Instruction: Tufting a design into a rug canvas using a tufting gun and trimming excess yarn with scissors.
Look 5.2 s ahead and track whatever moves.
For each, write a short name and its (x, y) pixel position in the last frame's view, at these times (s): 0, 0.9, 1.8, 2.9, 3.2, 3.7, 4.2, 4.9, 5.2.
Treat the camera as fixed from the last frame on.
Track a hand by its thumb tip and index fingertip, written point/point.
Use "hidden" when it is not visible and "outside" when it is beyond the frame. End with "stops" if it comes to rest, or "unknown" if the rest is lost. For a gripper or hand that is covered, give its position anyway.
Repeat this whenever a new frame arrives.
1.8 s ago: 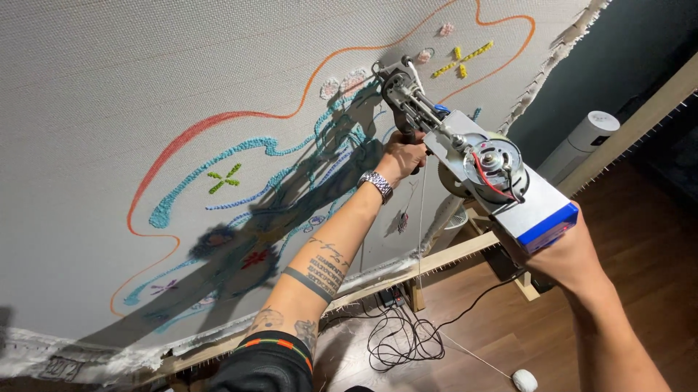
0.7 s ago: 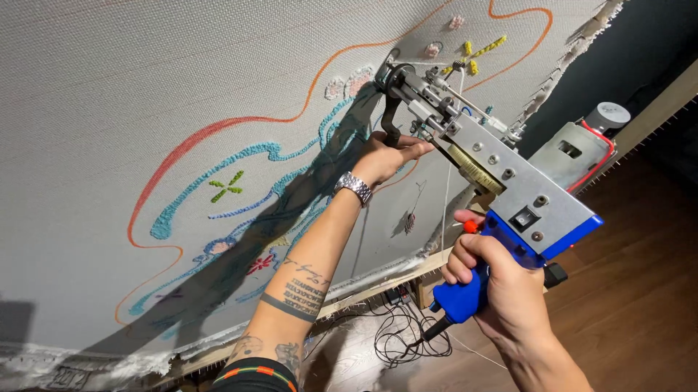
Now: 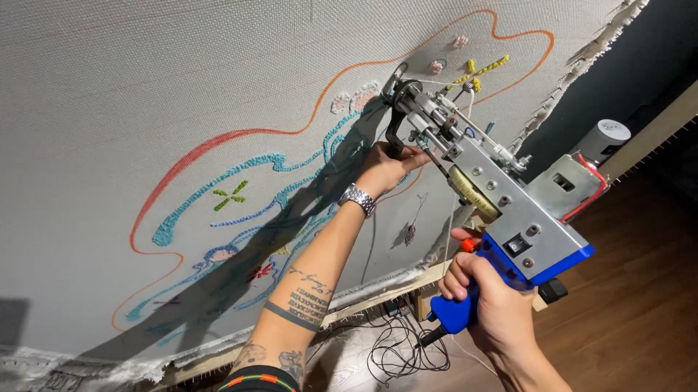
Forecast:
blue and silver tufting gun: (496, 191) (534, 203) (621, 235) (584, 263) (580, 255) (572, 232) (568, 225) (561, 214) (556, 210)
left hand: (429, 160)/(421, 160) (458, 175)/(459, 175) (410, 133)/(396, 125) (394, 114)/(400, 72) (406, 133)/(407, 87) (470, 201)/(472, 200) (472, 208)/(464, 212) (462, 200)/(453, 201) (479, 196)/(477, 189)
right hand: (462, 256)/(453, 237) (521, 277)/(509, 262) (593, 322)/(579, 286) (566, 334)/(570, 316) (568, 333)/(568, 318) (578, 325)/(570, 310) (576, 313)/(569, 281) (566, 299)/(555, 269) (561, 294)/(555, 263)

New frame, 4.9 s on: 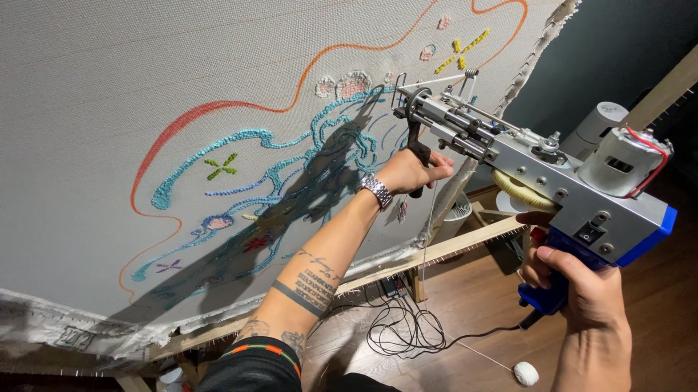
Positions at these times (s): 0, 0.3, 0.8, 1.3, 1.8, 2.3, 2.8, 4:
blue and silver tufting gun: (540, 176) (534, 172) (543, 179) (558, 183) (561, 183) (564, 193) (598, 216) (472, 191)
ball of white yarn: (526, 373) (526, 373) (526, 373) (526, 373) (526, 373) (526, 373) hidden (571, 338)
left hand: (451, 172)/(444, 174) (464, 165)/(463, 160) (456, 162)/(460, 157) (454, 172)/(467, 170) (462, 177)/(466, 179) (472, 188)/(473, 189) (498, 194)/(504, 199) (412, 190)/(411, 190)
right hand: (543, 251)/(534, 225) (539, 247)/(534, 220) (553, 250)/(545, 230) (569, 254)/(548, 247) (580, 258)/(565, 253) (615, 275)/(585, 256) (451, 278)/(449, 282) (619, 159)/(614, 168)

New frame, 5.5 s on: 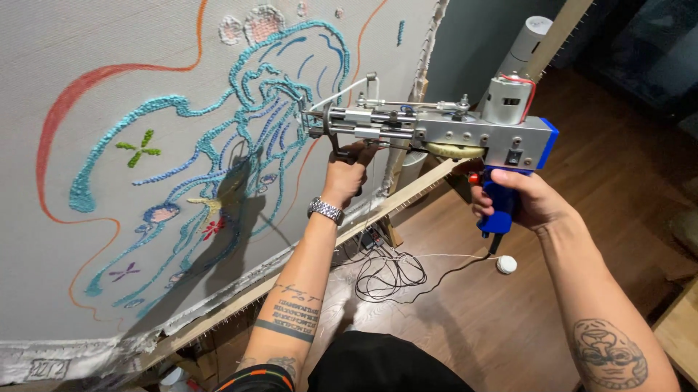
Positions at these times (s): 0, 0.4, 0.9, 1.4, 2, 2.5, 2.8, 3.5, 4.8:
blue and silver tufting gun: (458, 133) (464, 136) (465, 133) (481, 110) (469, 89) (449, 85) (414, 96) (408, 103) (421, 93)
left hand: (374, 149)/(375, 151) (377, 153)/(379, 146) (378, 154)/(385, 142) (397, 112)/(395, 112) (392, 94)/(394, 92) (383, 85)/(382, 89) (366, 84)/(366, 90) (367, 81)/(365, 82) (368, 81)/(363, 76)
right hand: (497, 175)/(484, 181) (484, 188)/(468, 181) (484, 184)/(465, 176) (493, 170)/(489, 164) (479, 152)/(472, 141) (452, 144)/(445, 129) (426, 152)/(430, 134) (443, 162)/(438, 130) (402, 161)/(394, 146)

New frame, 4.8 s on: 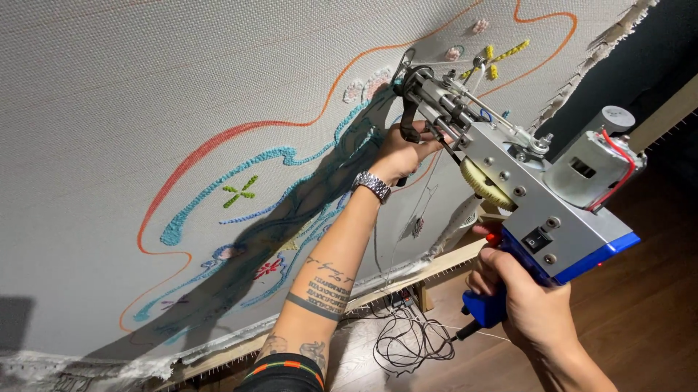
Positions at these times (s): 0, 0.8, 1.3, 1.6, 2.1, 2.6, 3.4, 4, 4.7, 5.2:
blue and silver tufting gun: (507, 174) (511, 161) (514, 157) (521, 161) (513, 173) (549, 196) (609, 230) (605, 262) (606, 265) (596, 265)
left hand: (443, 144)/(436, 135) (444, 143)/(430, 136) (447, 144)/(435, 139) (447, 145)/(434, 139) (443, 148)/(434, 146) (468, 175)/(463, 168) (471, 173)/(444, 152) (405, 105)/(403, 98) (404, 110)/(413, 65) (417, 92)/(417, 79)
right hand: (486, 252)/(476, 231) (491, 244)/(472, 221) (507, 237)/(485, 214) (514, 238)/(499, 217) (505, 250)/(491, 222) (557, 292)/(529, 255) (591, 318)/(586, 320) (593, 342)/(594, 339) (598, 351)/(602, 345) (591, 351)/(591, 339)

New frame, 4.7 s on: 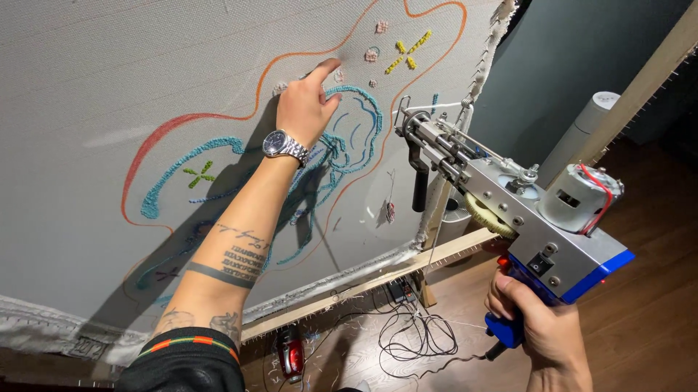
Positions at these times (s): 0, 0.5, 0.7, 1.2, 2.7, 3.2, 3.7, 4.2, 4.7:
blue and silver tufting gun: (505, 205) (501, 207) (502, 207) (500, 201) (507, 180) (505, 187) (503, 190) (508, 190) (512, 191)
left hand: (340, 97)/(338, 60) (345, 80)/(344, 70) (344, 80)/(342, 76) (368, 147)/(350, 138) (434, 181)/(435, 181) (430, 173)/(435, 175) (428, 177)/(432, 178) stops
right hand: (501, 278)/(507, 274) (499, 280)/(502, 272) (499, 281)/(502, 269) (500, 275)/(503, 261) (508, 249)/(488, 228) (502, 235)/(498, 233) (504, 241)/(500, 236) (510, 247)/(504, 244) (515, 250)/(508, 247)

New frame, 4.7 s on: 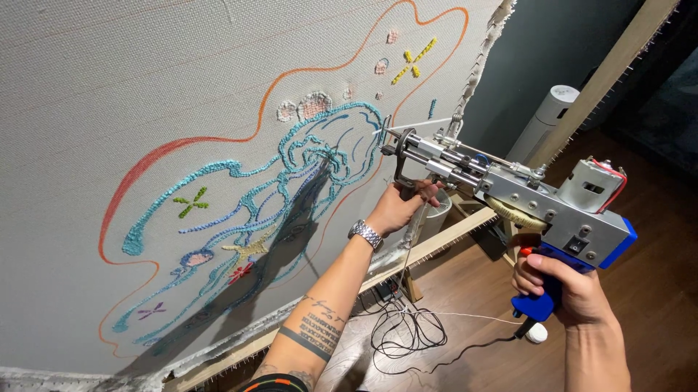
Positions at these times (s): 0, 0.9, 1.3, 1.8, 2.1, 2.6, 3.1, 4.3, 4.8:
blue and silver tufting gun: (521, 200) (522, 195) (516, 178) (508, 174) (502, 173) (502, 184) (511, 185) (467, 177) (458, 172)
left hand: (432, 190)/(437, 189) (434, 192)/(437, 194) (432, 181)/(435, 178) (421, 178)/(425, 174) (427, 174)/(426, 173) (422, 177)/(423, 177) (420, 182)/(423, 179) (401, 163)/(399, 166) (398, 148)/(399, 158)
right hand: (535, 260)/(524, 257) (535, 255)/(525, 255) (524, 241)/(499, 225) (517, 234)/(492, 219) (508, 234)/(487, 218) (503, 246)/(482, 227) (513, 249)/(489, 227) (460, 229)/(445, 214) (453, 224)/(446, 220)

